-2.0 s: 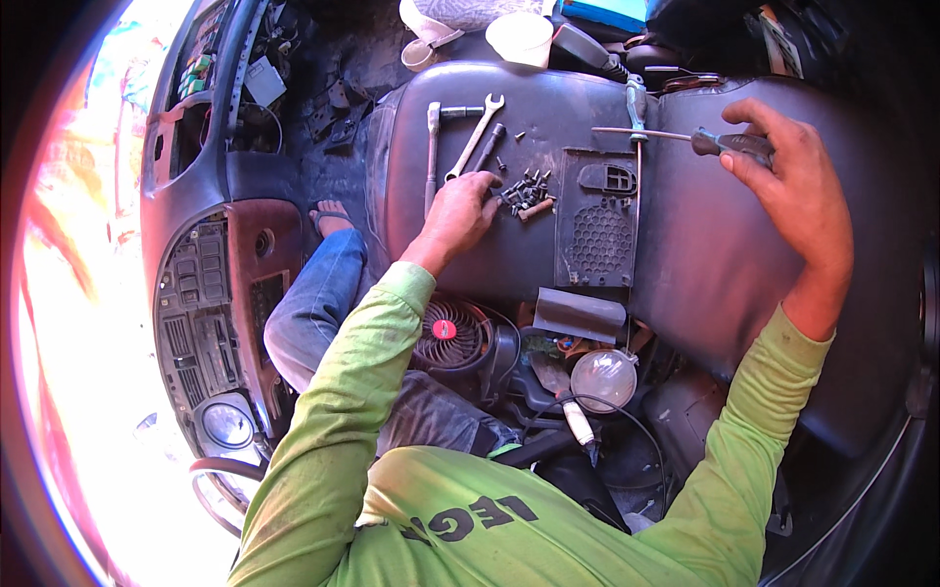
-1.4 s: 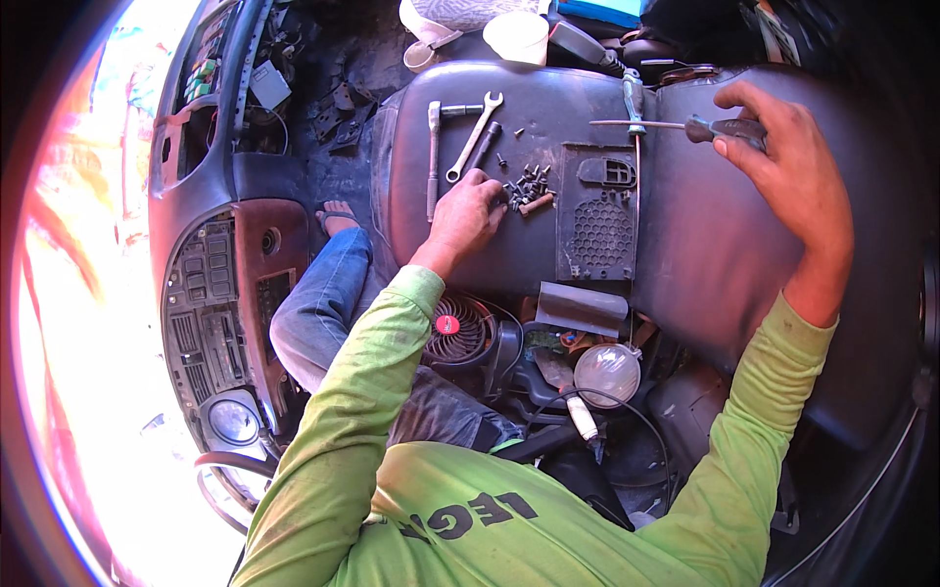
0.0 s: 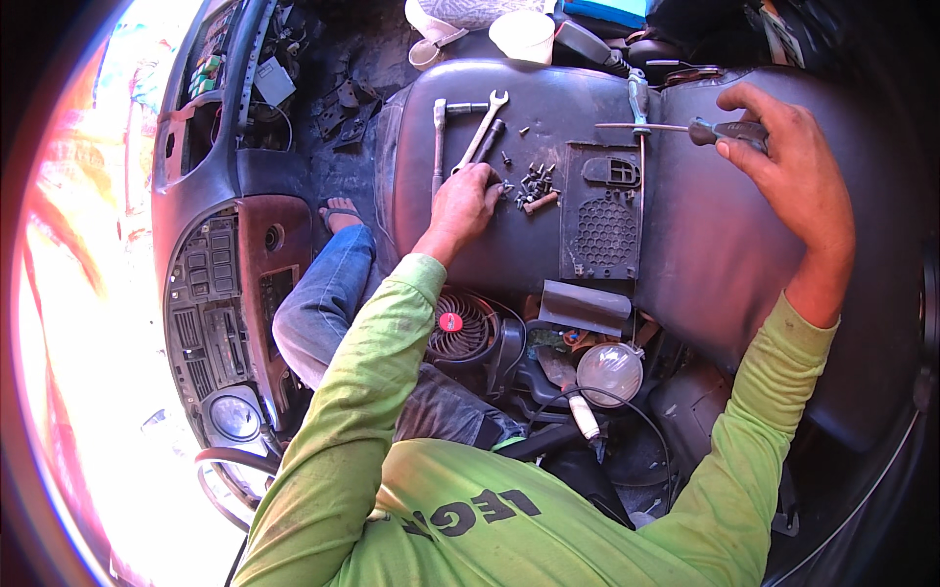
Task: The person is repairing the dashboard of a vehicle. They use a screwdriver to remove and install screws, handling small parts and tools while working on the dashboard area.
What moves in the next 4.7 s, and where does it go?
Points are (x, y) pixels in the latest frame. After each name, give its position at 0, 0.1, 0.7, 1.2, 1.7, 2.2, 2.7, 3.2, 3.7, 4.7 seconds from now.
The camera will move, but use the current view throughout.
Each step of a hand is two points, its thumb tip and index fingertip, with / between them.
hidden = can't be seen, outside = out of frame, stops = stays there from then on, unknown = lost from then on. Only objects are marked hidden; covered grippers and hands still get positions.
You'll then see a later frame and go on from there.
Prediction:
left hand: (498, 187)/(491, 181) (498, 187)/(490, 181) (501, 188)/(499, 176) (503, 194)/(497, 183) (499, 199)/(500, 178) (515, 209)/(516, 188) (496, 191)/(494, 179) (496, 196)/(497, 180) (474, 181)/(477, 166) (489, 181)/(487, 165)

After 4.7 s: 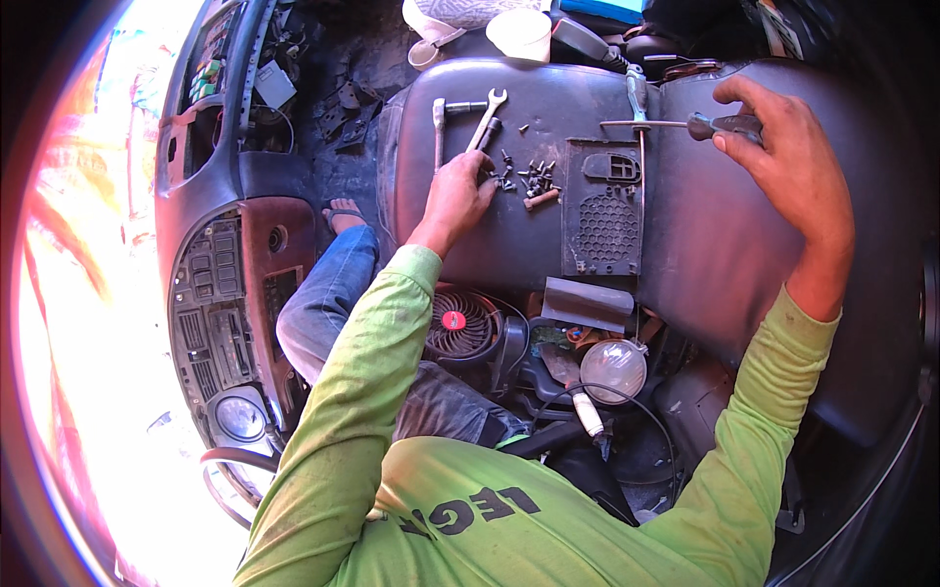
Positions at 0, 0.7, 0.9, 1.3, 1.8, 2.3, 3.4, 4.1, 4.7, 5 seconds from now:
black-handled screwdriver: (695, 126) (694, 126) (694, 126) (694, 126) (694, 126) (693, 125) (694, 115) (706, 105) (672, 80) (672, 83)
left hand: (489, 179)/(487, 164) (521, 192)/(533, 174) (513, 193)/(523, 177) (505, 182)/(509, 169) (518, 181)/(512, 171) (492, 168)/(489, 155) (238, 262)/(227, 234) (239, 250)/(225, 226) (311, 213)/(304, 189) (466, 195)/(466, 178)
right hand: (728, 132)/(729, 94) (728, 135)/(725, 96) (727, 132)/(725, 90) (729, 133)/(727, 94) (729, 134)/(727, 95) (727, 134)/(728, 94) (742, 129)/(739, 90) (751, 118)/(750, 86) (711, 94)/(717, 71) (716, 101)/(721, 70)

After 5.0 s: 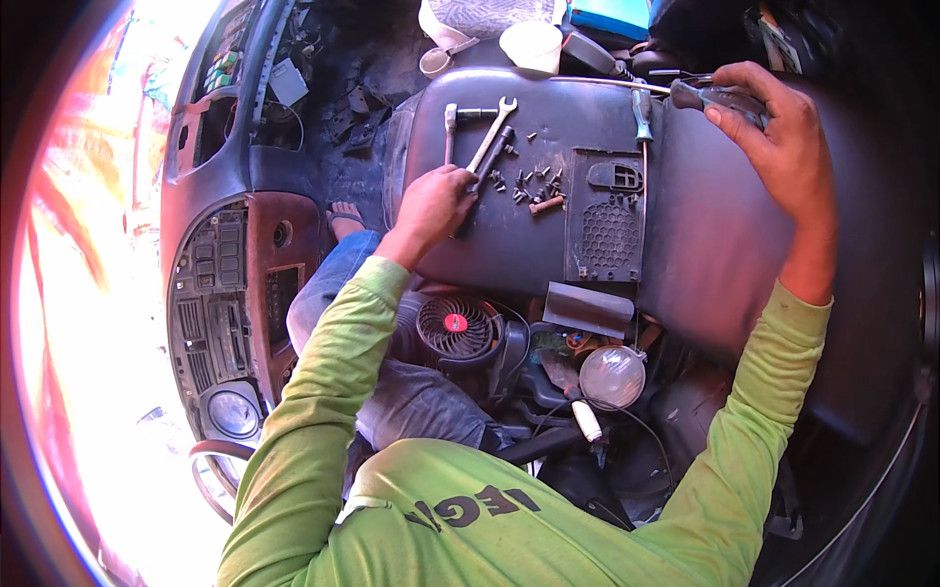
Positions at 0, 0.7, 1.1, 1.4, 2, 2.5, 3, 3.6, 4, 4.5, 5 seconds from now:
black-handled screwdriver: (676, 94) (669, 99) (679, 104) (683, 104) (670, 101) (663, 112) stops
left hand: (473, 200)/(473, 183) (498, 194)/(501, 185) (506, 193)/(508, 192) (512, 193)/(512, 192) (498, 197)/(496, 187) (488, 187)/(493, 183) (493, 195)/(498, 187) (494, 198)/(490, 185) (502, 199)/(505, 177) (517, 211)/(529, 186) (532, 211)/(544, 196)
right hand: (716, 111)/(722, 83) (709, 115)/(713, 84) (721, 116)/(720, 86) (728, 116)/(728, 88) (717, 120)/(721, 91) (709, 130)/(711, 95) (708, 130)/(710, 98) (706, 128)/(709, 96) (707, 131)/(711, 97) (703, 129)/(709, 98) (702, 125)/(712, 94)

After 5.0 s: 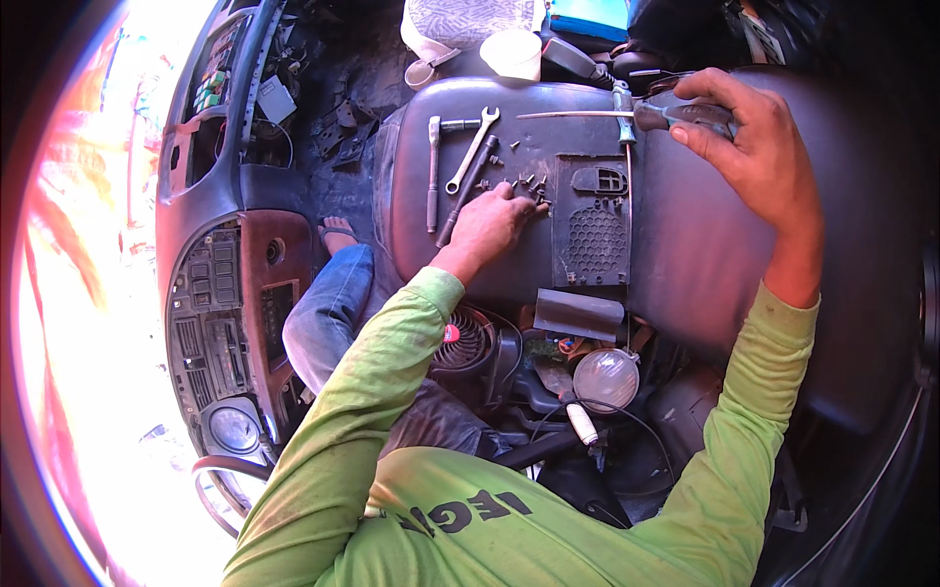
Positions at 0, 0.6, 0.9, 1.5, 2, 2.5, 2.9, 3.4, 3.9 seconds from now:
large rusty bolt: (539, 210) (535, 229) stops
bunch of small black screws: (529, 189) (533, 187) (535, 187) (531, 190) (541, 193) (511, 199) stops
left hand: (519, 220)/(530, 204) (518, 195)/(519, 169) (523, 196)/(528, 174) (521, 205)/(515, 189) (536, 213)/(536, 197) (496, 206)/(491, 193) (491, 240)/(491, 217) (481, 217)/(471, 175) (484, 205)/(472, 195)

